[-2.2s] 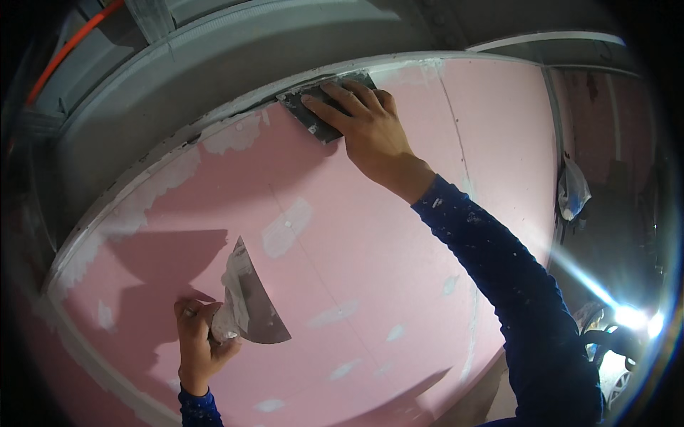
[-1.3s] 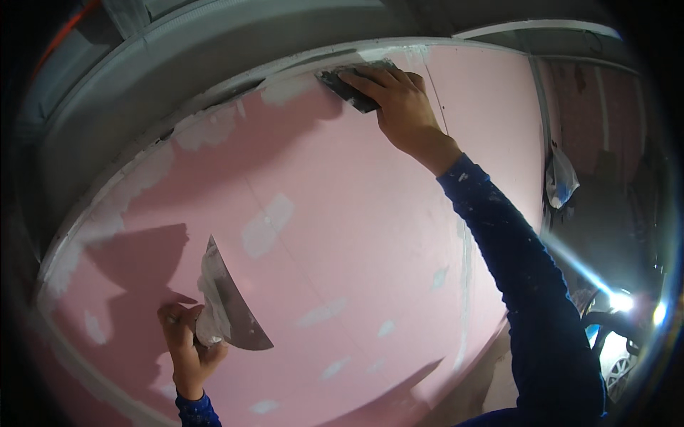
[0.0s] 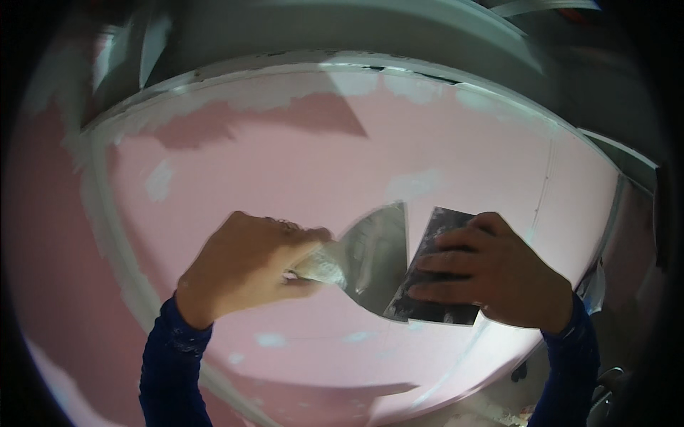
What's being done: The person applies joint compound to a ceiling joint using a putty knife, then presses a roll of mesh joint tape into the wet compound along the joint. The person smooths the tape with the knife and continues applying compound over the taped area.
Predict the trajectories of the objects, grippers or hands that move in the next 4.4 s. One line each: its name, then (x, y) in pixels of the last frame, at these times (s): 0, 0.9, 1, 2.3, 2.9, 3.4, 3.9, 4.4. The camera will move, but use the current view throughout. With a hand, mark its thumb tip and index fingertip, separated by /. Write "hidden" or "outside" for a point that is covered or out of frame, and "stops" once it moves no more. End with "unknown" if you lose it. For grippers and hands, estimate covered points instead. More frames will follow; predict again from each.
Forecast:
dark rectangular scraper blade: (440, 267) (439, 105) (438, 105) (425, 169) (389, 359) (437, 341) (407, 363) (425, 351)
wide metal putty knife: (366, 263) (315, 246) (316, 247) (318, 232) (355, 347) (355, 355) (375, 362) (374, 389)
left hand: (308, 279)/(321, 238) (273, 263)/(278, 228) (274, 264)/(279, 228) (286, 264)/(280, 227) (348, 382)/(341, 361) (340, 384)/(331, 359) (354, 388)/(348, 367) (346, 407)/(343, 391)
right hand: (461, 291)/(425, 289) (441, 134)/(431, 91) (442, 135)/(431, 92) (456, 187)/(432, 153) (390, 384)/(375, 360) (441, 346)/(435, 339) (414, 362)/(408, 361) (428, 355)/(422, 348)

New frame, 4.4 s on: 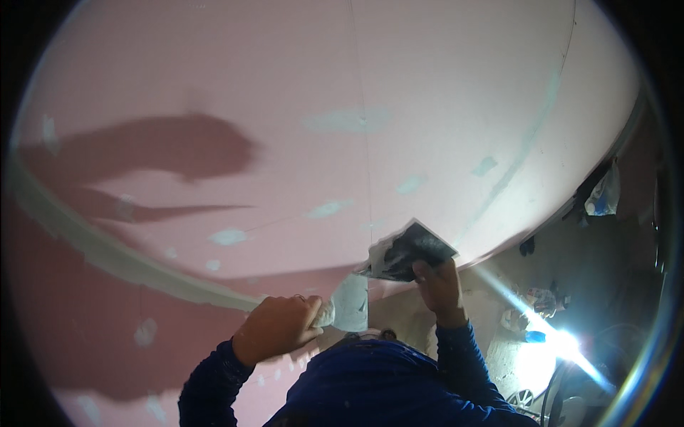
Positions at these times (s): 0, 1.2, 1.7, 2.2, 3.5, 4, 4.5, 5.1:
dark rectangular scraper blade: (408, 254) (365, 332) (376, 298) hidden hidden hidden hidden hidden
wide metal putty knife: (348, 303) (324, 331) (305, 339) (275, 351) (277, 352) (275, 352) (276, 358) (277, 360)
left hand: (317, 329)/(312, 308) (308, 373)/(303, 349) (288, 363)/(285, 341) (258, 375)/(257, 357) (259, 377)/(258, 359) (258, 379)/(258, 363) (256, 383)/(254, 361) (259, 384)/(260, 370)
right hand: (412, 260)/(404, 249) (372, 336)/(366, 326) (389, 306)/(375, 283) unknown

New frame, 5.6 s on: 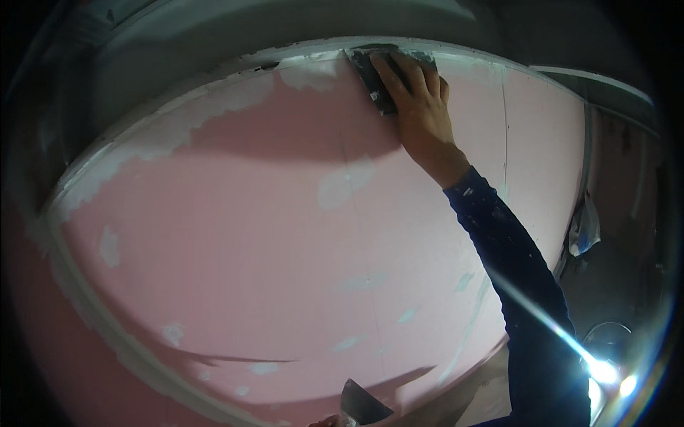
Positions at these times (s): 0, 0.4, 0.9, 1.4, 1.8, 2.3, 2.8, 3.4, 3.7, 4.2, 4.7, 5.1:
dark rectangular scraper blade: (390, 75) (383, 82) (365, 77) (389, 152) (393, 368) (404, 365) (419, 359) (398, 360) (399, 359) (472, 216) (339, 105) (336, 112)
wide metal putty knife: (361, 405) (366, 401) (365, 404) (362, 386) (376, 386) (372, 391) (415, 386) (347, 350) (371, 377) (384, 421) outside outside
left hand: outside/(344, 419) (349, 426)/(343, 413) outside/(350, 418) (349, 413)/(343, 403) (364, 421)/(360, 408) outside/(354, 409) (399, 415)/(396, 399) (357, 385)/(339, 368) (376, 417)/(359, 396) outside outside outside
right hand: (400, 94)/(376, 57) (410, 97)/(380, 66) (374, 92)/(346, 55) (429, 164)/(392, 133) (416, 380)/(400, 368) (425, 372)/(407, 365) (414, 360)/(408, 371) (403, 359)/(400, 358) (407, 356)/(400, 358) (488, 241)/(472, 212) (338, 142)/(302, 95) (362, 136)/(308, 96)

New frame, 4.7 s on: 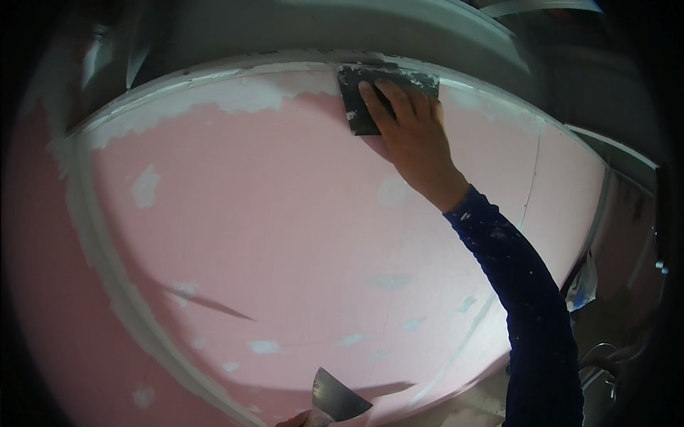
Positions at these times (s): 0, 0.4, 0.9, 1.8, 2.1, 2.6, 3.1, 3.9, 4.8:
dark rectangular scraper blade: (387, 98) (384, 103) (379, 95) (406, 98) (406, 97) (393, 95) (389, 91) (423, 128) (440, 149)
wide metal putty knife: (336, 398) (345, 396) (353, 401) (347, 394) (356, 390) (359, 392) (357, 388) (353, 391) (355, 374)
left hand: (319, 425)/(318, 416) (326, 422)/(326, 413) (332, 425)/(331, 415) (329, 418)/(329, 412) (332, 413)/(331, 404) (335, 417)/(338, 411) (337, 411)/(338, 406) (333, 416)/(333, 408) (334, 406)/(333, 394)
right hand: (379, 123)/(366, 85) (396, 123)/(369, 87) (400, 111)/(373, 77) (408, 121)/(392, 78) (415, 116)/(397, 80) (398, 115)/(376, 72) (400, 109)/(376, 72) (438, 147)/(413, 106) (466, 171)/(445, 133)

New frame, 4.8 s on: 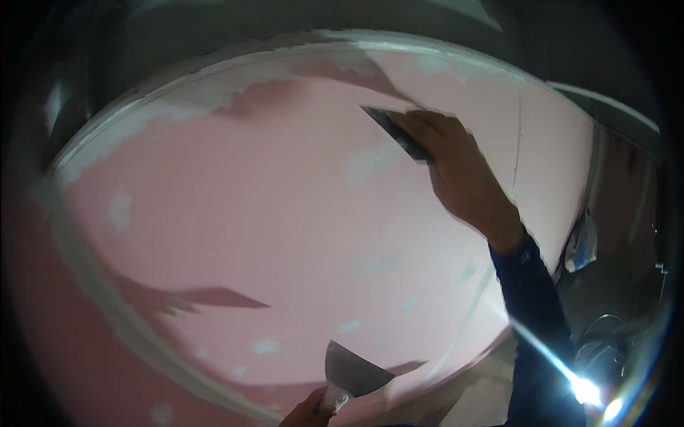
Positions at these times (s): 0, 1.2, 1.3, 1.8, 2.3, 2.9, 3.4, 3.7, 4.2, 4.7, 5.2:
dark rectangular scraper blade: (400, 133) (403, 323) (410, 326) (401, 344) (371, 368) (352, 132) (293, 70) (291, 81) (282, 71) (289, 68) (305, 73)
wide metal putty knife: (352, 373) (353, 374) (369, 379) (331, 364) (321, 362) (324, 403) (313, 394) (319, 387) (324, 390) stops
left hand: (334, 407)/(333, 394) (329, 410)/(333, 390) (344, 408)/(351, 390) (314, 397)/(317, 378) (326, 403)/(309, 381) outside/(309, 416) (303, 426)/(299, 411) (308, 417)/(306, 401) (312, 419)/(313, 405) stops
right hand: (433, 154)/(402, 115) (415, 320)/(406, 317) (411, 315)/(398, 323) (408, 338)/(397, 337) (374, 366)/(371, 363) (383, 194)/(359, 157) (295, 104)/(254, 69) (298, 107)/(258, 78) (294, 88)/(243, 63) (289, 91)/(255, 58) (313, 90)/(266, 58)

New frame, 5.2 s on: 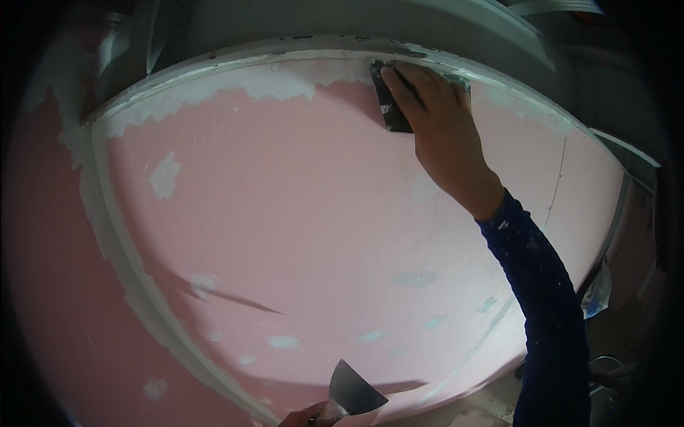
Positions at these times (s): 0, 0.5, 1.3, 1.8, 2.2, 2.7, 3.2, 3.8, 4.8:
dark rectangular scraper blade: (415, 96) (408, 98) (384, 84) (366, 85) (363, 84) (346, 83) (347, 91) (384, 300) (445, 382)
wide metal putty knife: (352, 392) (359, 393) (353, 391) (355, 392) (351, 391) (352, 391) (350, 391) (352, 390) (407, 389)
left hand: (337, 418)/(335, 404) (343, 419)/(341, 407) (339, 415)/(338, 407) (341, 420)/(341, 408) (335, 416)/(336, 407) (340, 418)/(339, 406) (334, 414)/(332, 403) (338, 416)/(335, 402) outside/(369, 426)
right hand: (416, 113)/(385, 73) (403, 120)/(383, 81) (374, 108)/(357, 69) (346, 111)/(333, 66) (350, 110)/(330, 66) (332, 103)/(308, 65) (337, 111)/(312, 72) (412, 307)/(370, 285) (445, 382)/(436, 383)

